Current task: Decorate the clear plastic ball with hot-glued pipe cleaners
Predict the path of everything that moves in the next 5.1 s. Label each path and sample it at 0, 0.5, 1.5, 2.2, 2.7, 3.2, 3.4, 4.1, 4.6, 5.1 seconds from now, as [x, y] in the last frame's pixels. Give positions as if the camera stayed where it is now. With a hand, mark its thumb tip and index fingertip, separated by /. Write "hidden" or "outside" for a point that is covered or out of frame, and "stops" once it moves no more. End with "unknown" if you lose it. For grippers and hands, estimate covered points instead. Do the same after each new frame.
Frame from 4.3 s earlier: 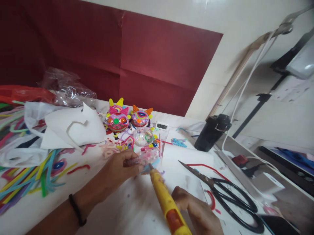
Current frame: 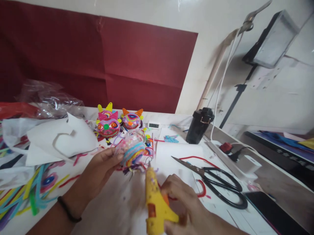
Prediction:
clear plastic ball with colorful pipe cleaner rings: [132, 149] [130, 148] [132, 159] [134, 162] stops
yellow hot glue gun: [156, 206] [139, 227] stops
long red pipe cleaner: [203, 192] [166, 196] [142, 158] [181, 137] [181, 139] [179, 138] [179, 138] [177, 139] [177, 142] [172, 139]
left hand: [127, 155]/[127, 155] [127, 153]/[125, 155] [131, 160]/[127, 167] [133, 161]/[129, 169] [133, 163]/[125, 171] [134, 164]/[128, 169] [133, 166]/[125, 171] [132, 163]/[127, 168] [132, 162]/[127, 167] [133, 162]/[129, 166]
right hand: [159, 223]/[162, 204] [153, 198]/[149, 187] [146, 159]/[146, 165] [145, 156]/[143, 159] [145, 158]/[146, 163] [140, 159]/[144, 165] [142, 158]/[144, 166] [144, 157]/[146, 160] [143, 157]/[146, 160] [143, 157]/[147, 156]

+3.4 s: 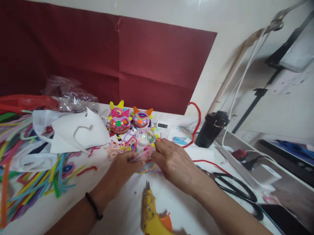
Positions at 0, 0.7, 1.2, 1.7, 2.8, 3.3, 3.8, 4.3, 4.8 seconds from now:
long red pipe cleaner: [193, 139] [191, 140] [191, 143] [185, 140] [162, 142] [158, 151] [158, 153] stops
left hand: [146, 162]/[138, 166] [145, 159]/[140, 163] [146, 158]/[140, 163] [147, 158]/[142, 161] [145, 158]/[144, 159] [144, 158]/[144, 157] [145, 157]/[148, 155] [146, 159]/[145, 160] [146, 160]/[146, 160]
right hand: [154, 155]/[156, 163] [157, 154]/[159, 157] [156, 155]/[159, 157] [155, 155]/[159, 154] [160, 155]/[163, 152] [160, 153]/[160, 143] [161, 155]/[161, 149] [162, 154]/[162, 150] [162, 156]/[162, 152]

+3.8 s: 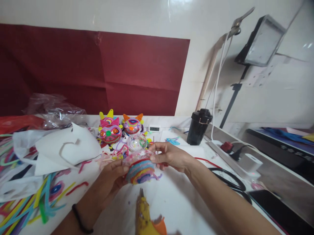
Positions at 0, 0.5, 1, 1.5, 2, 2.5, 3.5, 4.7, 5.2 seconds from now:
clear plastic ball with colorful pipe cleaner rings: [140, 168] [140, 168] [141, 169] [140, 168] [140, 170] [141, 172] [142, 174] [138, 185] [137, 185]
long red pipe cleaner: [147, 159] [147, 159] [148, 160] [145, 159] [160, 167] [158, 169] [148, 162] [157, 179] [151, 178]
left hand: [133, 165]/[138, 162] [134, 167]/[134, 169] [134, 168]/[135, 168] [134, 166]/[133, 169] [134, 165]/[135, 167] [135, 170]/[133, 170] [135, 170]/[134, 168] [142, 173]/[139, 174] [141, 175]/[138, 176]
right hand: [147, 161]/[150, 155] [149, 160]/[151, 155] [150, 161]/[151, 157] [147, 160]/[151, 157] [150, 162]/[151, 158] [151, 162]/[151, 158] [152, 165]/[151, 160] [141, 181]/[148, 174] [140, 181]/[141, 169]

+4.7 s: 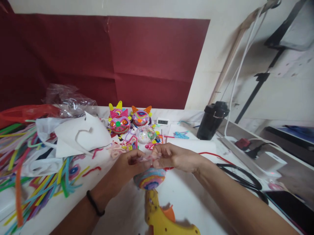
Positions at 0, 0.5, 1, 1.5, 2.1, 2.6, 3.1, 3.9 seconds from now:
clear plastic ball with colorful pipe cleaner rings: [149, 172] [148, 172] [145, 173] [143, 167] [143, 165] [143, 163] [139, 153] [138, 152]
long red pipe cleaner: [167, 168] [161, 167] [148, 156] [156, 156] [153, 154] [153, 150] [150, 135] [145, 131]
left hand: [153, 162]/[149, 163] [151, 164]/[148, 165] [150, 166]/[144, 168] [146, 159]/[140, 162] [146, 158]/[140, 161] [144, 155]/[140, 158] [138, 149]/[136, 150] [136, 146]/[134, 147]
right hand: [152, 169]/[158, 164] [151, 169]/[151, 158] [148, 166]/[146, 156] [154, 158]/[154, 159] [157, 150]/[157, 156] [156, 148]/[154, 148] outside/[154, 198] unknown

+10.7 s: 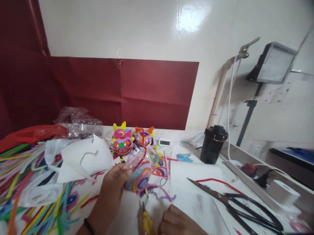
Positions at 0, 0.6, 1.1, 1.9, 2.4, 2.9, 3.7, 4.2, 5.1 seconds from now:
clear plastic ball with colorful pipe cleaner rings: [138, 174] [144, 181] [146, 182] [147, 184] [154, 186] [157, 186] [162, 178] [162, 179] [158, 180]
yellow hot glue gun: [148, 224] outside stops
long red pipe cleaner: [145, 153] [159, 151] [155, 173] [168, 169] [158, 181] [160, 182] [194, 157] [189, 158] [168, 174]
left hand: [134, 169]/[131, 171] [142, 177]/[137, 180] [145, 179]/[138, 182] [145, 182]/[140, 181] [147, 184]/[142, 184] [149, 187]/[144, 183] [163, 182]/[154, 174] [164, 184]/[158, 179] [159, 180]/[152, 183]
right hand: outside [159, 172]/[152, 172] [157, 169]/[157, 173] [156, 174]/[159, 167] [161, 180]/[159, 168] [160, 182]/[164, 167] [166, 178]/[166, 164] [165, 178]/[163, 166] [168, 177]/[159, 170]

